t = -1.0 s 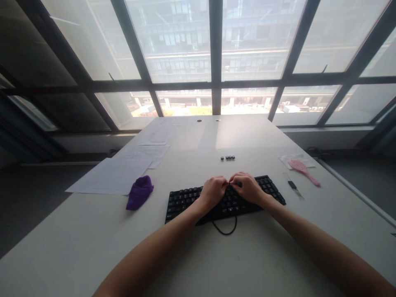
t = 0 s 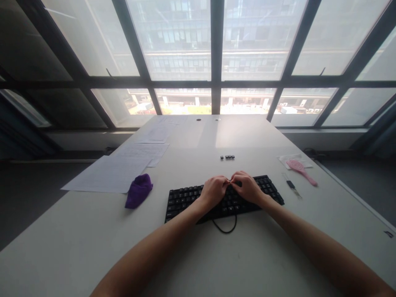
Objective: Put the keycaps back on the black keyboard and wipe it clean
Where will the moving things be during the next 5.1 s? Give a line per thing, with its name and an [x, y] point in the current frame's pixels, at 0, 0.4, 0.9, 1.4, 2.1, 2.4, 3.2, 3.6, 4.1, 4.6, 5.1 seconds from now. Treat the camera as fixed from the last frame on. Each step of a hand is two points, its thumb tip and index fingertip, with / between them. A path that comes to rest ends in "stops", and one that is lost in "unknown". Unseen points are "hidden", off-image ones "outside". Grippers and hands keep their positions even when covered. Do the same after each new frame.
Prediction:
black keyboard: [225, 200] [217, 200] [211, 201] stops
black keycap: [222, 158] [222, 158] [222, 158] [222, 158] [226, 156] [227, 158] [225, 175] [227, 181] [226, 181] [226, 182] hidden
black keycap: [227, 158] [227, 158] [227, 158] [227, 158] hidden hidden [237, 177] [231, 180] [230, 180] [230, 181] hidden
left hand: [228, 183]/[230, 187] [221, 184]/[224, 187] [219, 161]/[220, 158] [220, 159]/[221, 159] [222, 159]/[225, 154] [226, 159]/[227, 155] [224, 176]/[223, 174] [225, 183]/[227, 181] [224, 183]/[226, 181] [225, 184]/[226, 183] [225, 183]/[227, 185]
right hand: [233, 183]/[232, 186] [225, 183]/[226, 187] [229, 158]/[226, 159] [227, 157]/[226, 160] [240, 169]/[240, 171] [242, 171]/[242, 173] [236, 177]/[235, 178] [233, 181]/[229, 183] [232, 181]/[228, 183] [232, 181]/[230, 184] [234, 181]/[232, 187]

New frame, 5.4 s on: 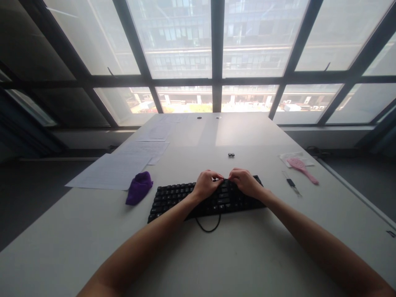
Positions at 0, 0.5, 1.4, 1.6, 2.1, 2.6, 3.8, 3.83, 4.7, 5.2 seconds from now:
black keycap: [230, 155] [230, 155] [230, 155] [230, 155] [230, 155] [230, 155] [234, 176] [234, 176] hidden hidden
black keycap: [233, 155] [233, 155] [233, 155] [233, 155] [233, 155] [233, 155] [238, 177] [238, 177] hidden hidden
left hand: [222, 180]/[225, 180] [223, 181]/[226, 181] [224, 182]/[227, 184] [223, 182]/[226, 184] [222, 182]/[225, 185] [221, 177]/[225, 176] [234, 177]/[235, 178] [234, 177]/[235, 178] [235, 179]/[236, 184] [236, 182]/[237, 185]
right hand: [233, 178]/[231, 184] [237, 182]/[230, 188] [231, 179]/[228, 185] [234, 181]/[227, 184] [236, 182]/[228, 184] [239, 175]/[230, 175] [240, 177]/[239, 178] [240, 177]/[239, 178] [240, 178]/[238, 183] [243, 180]/[238, 185]

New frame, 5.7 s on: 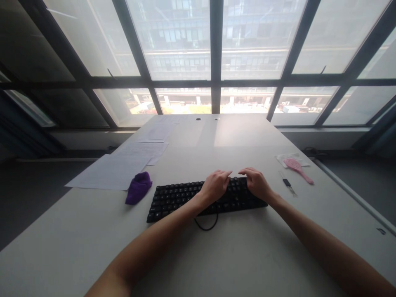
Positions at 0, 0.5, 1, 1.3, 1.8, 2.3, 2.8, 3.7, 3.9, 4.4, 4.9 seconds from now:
black keyboard: [208, 198] [208, 197] [207, 198] [208, 198] [214, 185] [241, 149] [254, 146] stops
purple cloth: [139, 188] [139, 188] [139, 188] [139, 188] [139, 188] [139, 188] [139, 188] [156, 188] [172, 189] [184, 186] [204, 169]
left hand: [230, 177]/[234, 173] [175, 200]/[175, 185] [167, 212]/[168, 194] [162, 217]/[166, 195] [171, 204]/[175, 185] [216, 159]/[216, 144] [220, 150]/[218, 139] [144, 181]/[148, 175] [164, 179]/[168, 170] [184, 168]/[188, 161] [198, 161]/[199, 153]
right hand: [248, 177]/[237, 175] [254, 192]/[249, 187] [248, 198]/[245, 195] [241, 208]/[239, 203] [245, 192]/[242, 189] [260, 151]/[260, 151] [269, 148]/[268, 144] [153, 190]/[150, 176] [176, 178]/[174, 178] [186, 179]/[185, 174] [212, 165]/[208, 161]

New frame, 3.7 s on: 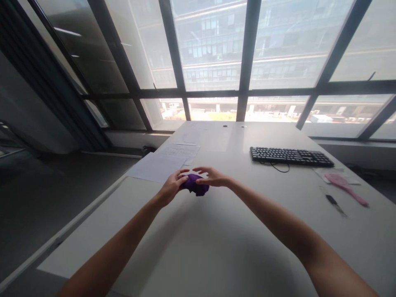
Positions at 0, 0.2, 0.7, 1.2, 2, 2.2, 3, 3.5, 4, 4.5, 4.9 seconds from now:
purple cloth: [196, 184] [209, 187] [221, 186] [239, 172] [250, 184] [247, 181] [258, 194] [259, 196] [247, 181] [242, 170] [242, 161]
left hand: [189, 176]/[189, 171] [206, 176]/[206, 169] [223, 169]/[224, 162] [235, 163]/[234, 157] [238, 175]/[238, 166] [231, 175]/[233, 165] [227, 182]/[228, 180] [250, 183]/[253, 179] [240, 166]/[241, 166] [237, 152]/[237, 151] [229, 144]/[225, 145]
right hand: [195, 185]/[191, 172] [213, 177]/[210, 177] [223, 179]/[221, 174] [247, 169]/[243, 164] [257, 180]/[258, 175] [262, 180]/[255, 169] [295, 204]/[289, 207] [285, 194]/[284, 194] [271, 186]/[270, 183] [258, 170]/[257, 167] [261, 157]/[260, 150]

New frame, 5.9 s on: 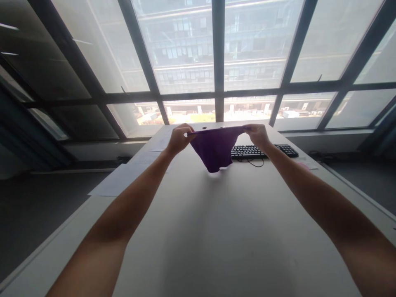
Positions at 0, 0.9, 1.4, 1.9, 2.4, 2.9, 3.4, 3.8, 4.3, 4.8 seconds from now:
purple cloth: [215, 147] [216, 203] [210, 198] [213, 192] [224, 206] [226, 198] [227, 203] [228, 204] [268, 182] [221, 188]
left hand: [197, 132]/[193, 137] [191, 213]/[191, 216] [189, 192]/[180, 197] [201, 195]/[207, 194] [233, 205]/[232, 191] [226, 172]/[227, 170] [215, 207]/[213, 207] [217, 195]/[226, 188] [210, 190]/[214, 188] [194, 189]/[197, 186]
right hand: [242, 128]/[241, 127] [249, 190]/[246, 193] [228, 177]/[230, 178] [231, 184]/[234, 180] [246, 188]/[243, 185] [244, 173]/[240, 170] [240, 212]/[236, 212] [218, 201]/[222, 186] [259, 180]/[267, 173] [213, 190]/[216, 177]

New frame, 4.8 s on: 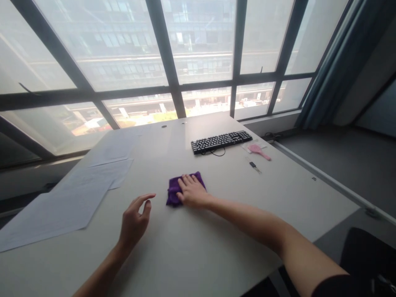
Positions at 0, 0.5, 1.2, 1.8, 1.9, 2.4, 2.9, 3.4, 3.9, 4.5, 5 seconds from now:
purple cloth: [186, 189] [239, 180] [210, 220] [318, 192] [324, 189] [242, 196] [162, 208] [159, 200] [166, 174] outside outside
left hand: [151, 199]/[155, 195] [177, 208]/[181, 205] [197, 227]/[201, 206] [280, 219]/[283, 206] [272, 214]/[276, 205] [228, 213]/[235, 196] [158, 223]/[160, 202] [105, 278]/[114, 256] outside/[99, 282] outside outside
right hand: [177, 193]/[180, 179] [232, 182]/[237, 170] [198, 232]/[194, 206] [312, 191]/[309, 179] [317, 187]/[317, 177] [232, 201]/[233, 184] [156, 217]/[152, 202] [149, 210]/[150, 194] [157, 177]/[160, 167] outside outside

